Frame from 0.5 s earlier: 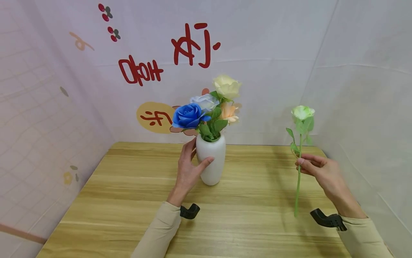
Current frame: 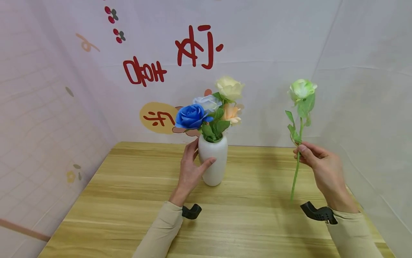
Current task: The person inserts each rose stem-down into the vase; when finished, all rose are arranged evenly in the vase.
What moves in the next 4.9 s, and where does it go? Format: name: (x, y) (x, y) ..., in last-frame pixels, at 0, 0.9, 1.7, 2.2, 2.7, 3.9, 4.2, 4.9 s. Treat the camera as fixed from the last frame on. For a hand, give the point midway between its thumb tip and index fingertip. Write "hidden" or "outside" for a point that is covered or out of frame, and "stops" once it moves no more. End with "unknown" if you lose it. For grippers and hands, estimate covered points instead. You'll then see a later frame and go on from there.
pale green rose with leafy stem: (301, 130) (300, 105) (294, 83) (288, 79) (275, 84) (255, 98) (249, 104) (249, 118)
right hand: (300, 147) (287, 128) (276, 102) (268, 94) (255, 102) (238, 114) (233, 120) (236, 127)

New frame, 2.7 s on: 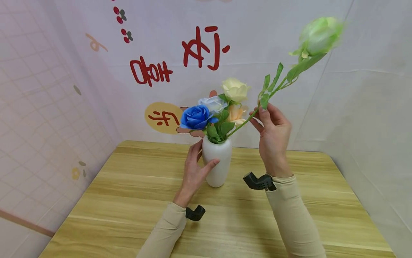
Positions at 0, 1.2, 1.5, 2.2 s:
pale green rose with leafy stem: (281, 86) (261, 100) (255, 106) (254, 120)
right hand: (260, 104) (243, 116) (238, 121) (240, 129)

